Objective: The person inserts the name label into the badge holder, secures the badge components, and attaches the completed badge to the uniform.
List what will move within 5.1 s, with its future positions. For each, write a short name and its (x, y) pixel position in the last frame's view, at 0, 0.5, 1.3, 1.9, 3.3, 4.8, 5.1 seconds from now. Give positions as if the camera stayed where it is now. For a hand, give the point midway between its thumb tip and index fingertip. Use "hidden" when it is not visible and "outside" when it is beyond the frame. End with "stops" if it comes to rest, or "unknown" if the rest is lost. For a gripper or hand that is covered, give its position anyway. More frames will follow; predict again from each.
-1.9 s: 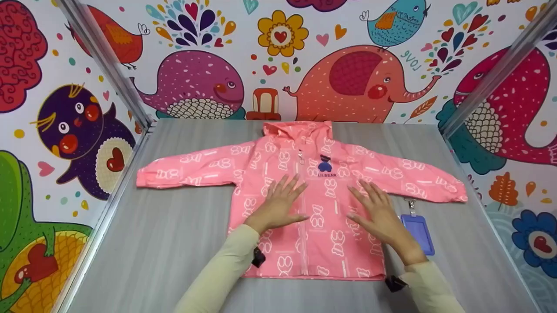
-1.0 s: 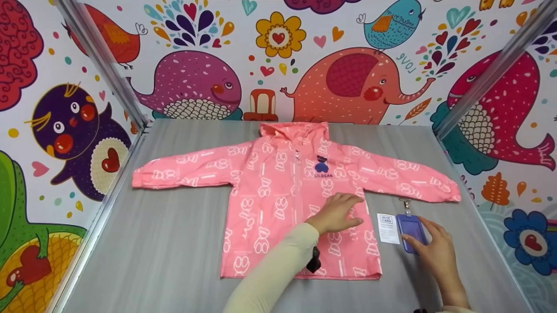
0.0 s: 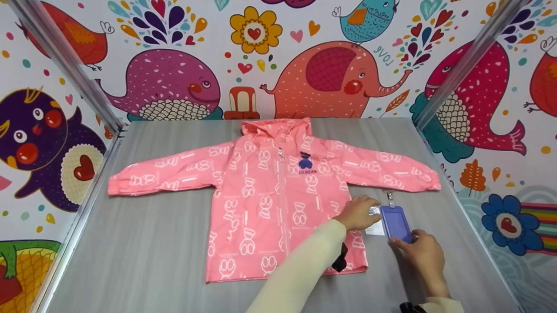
blue badge holder frame with clear window: (396, 224) (396, 223) (396, 221) (396, 219) (359, 202) (290, 202) (288, 205)
metal badge clip with strap: (390, 197) (390, 196) (392, 194) (390, 192) (350, 174) (286, 172) (288, 175)
left hand: (380, 214) (384, 214) (382, 212) (380, 212) (342, 188) (279, 192) (280, 195)
right hand: (403, 242) (405, 245) (403, 240) (409, 236) (374, 217) (304, 182) (289, 168)

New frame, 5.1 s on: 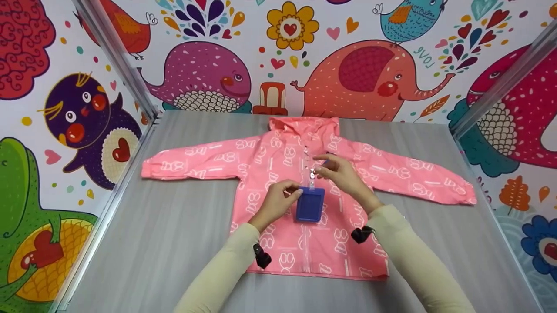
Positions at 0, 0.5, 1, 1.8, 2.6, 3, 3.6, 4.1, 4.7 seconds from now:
blue badge holder frame with clear window: (310, 204) (309, 202) (307, 193) (302, 196) (300, 201) (302, 202) (303, 203) (301, 206) (300, 191)
left hand: (302, 193) (302, 193) (307, 182) (310, 184) (307, 188) (309, 187) (307, 193) (302, 198) (305, 201)
right hand: (314, 167) (309, 170) (309, 165) (314, 170) (312, 172) (316, 171) (320, 176) (320, 177) (319, 184)

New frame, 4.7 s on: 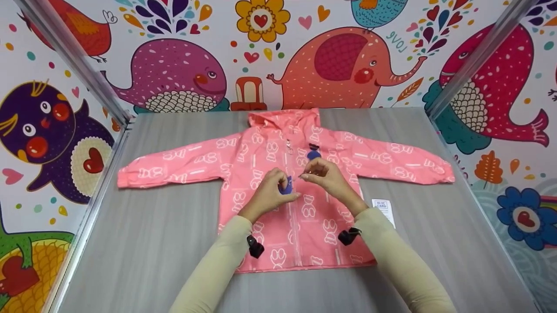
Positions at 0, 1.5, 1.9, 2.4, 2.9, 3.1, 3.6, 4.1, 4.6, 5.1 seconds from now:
blue badge holder frame with clear window: (285, 186) (289, 192) stops
metal badge clip with strap: (302, 176) (317, 184) (320, 185) (321, 185) hidden hidden hidden hidden hidden hidden
left hand: (292, 196) (296, 200) (296, 201) (297, 200) (301, 190) (301, 190) (301, 191) (282, 191) (276, 192) (276, 192)
right hand: (304, 177) (323, 185) (328, 189) (325, 186) (305, 187) stops

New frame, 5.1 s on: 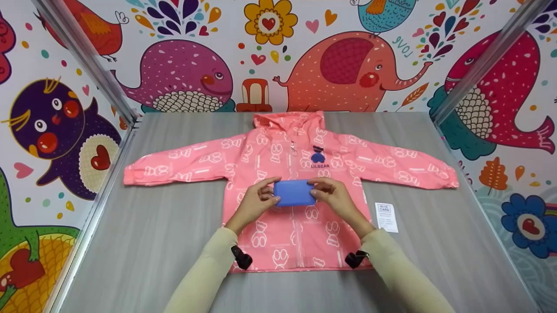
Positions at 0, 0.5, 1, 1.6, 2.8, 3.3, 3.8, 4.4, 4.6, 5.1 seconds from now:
right hand: (310, 190) (306, 197) (306, 198) (306, 199) (306, 199) (307, 200) stops

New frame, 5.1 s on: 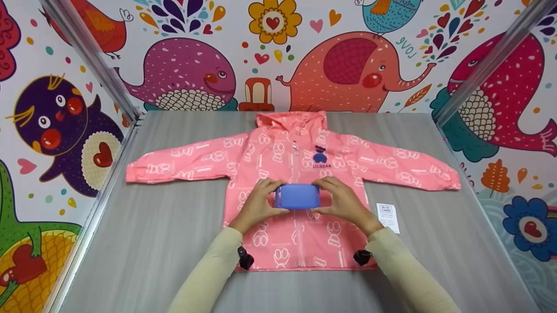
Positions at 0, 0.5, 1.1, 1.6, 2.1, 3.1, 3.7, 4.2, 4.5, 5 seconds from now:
blue badge holder frame with clear window: (296, 197) (290, 193) (295, 196) (295, 196) (289, 194) (283, 193) (285, 193) stops
solid blue badge back cover: (300, 197) (293, 193) (299, 196) (301, 196) (312, 195) (325, 199) (323, 207) stops
left hand: (287, 201) (280, 197) (286, 201) (287, 200) (280, 199) (275, 199) (278, 199) stops
right hand: (312, 202) (319, 197) (310, 202) (313, 201) (323, 199) (336, 205) (333, 212) (333, 213) (336, 211) (373, 204)

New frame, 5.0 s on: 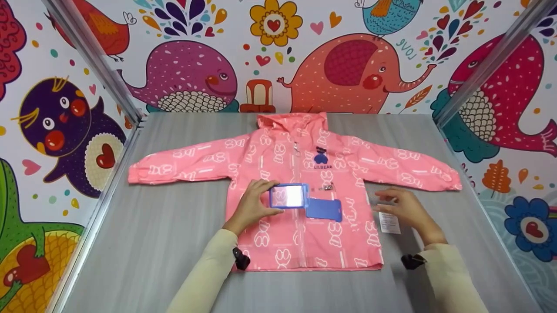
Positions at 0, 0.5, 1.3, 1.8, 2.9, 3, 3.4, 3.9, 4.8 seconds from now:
white printed name label: (389, 221) (389, 221) (389, 217) (388, 216) (391, 206) (390, 203) (380, 193) (353, 186) (325, 187)
right hand: (374, 205) (393, 211) (392, 213) (395, 212) (407, 202) (405, 200) (393, 187) (367, 181) (339, 182)

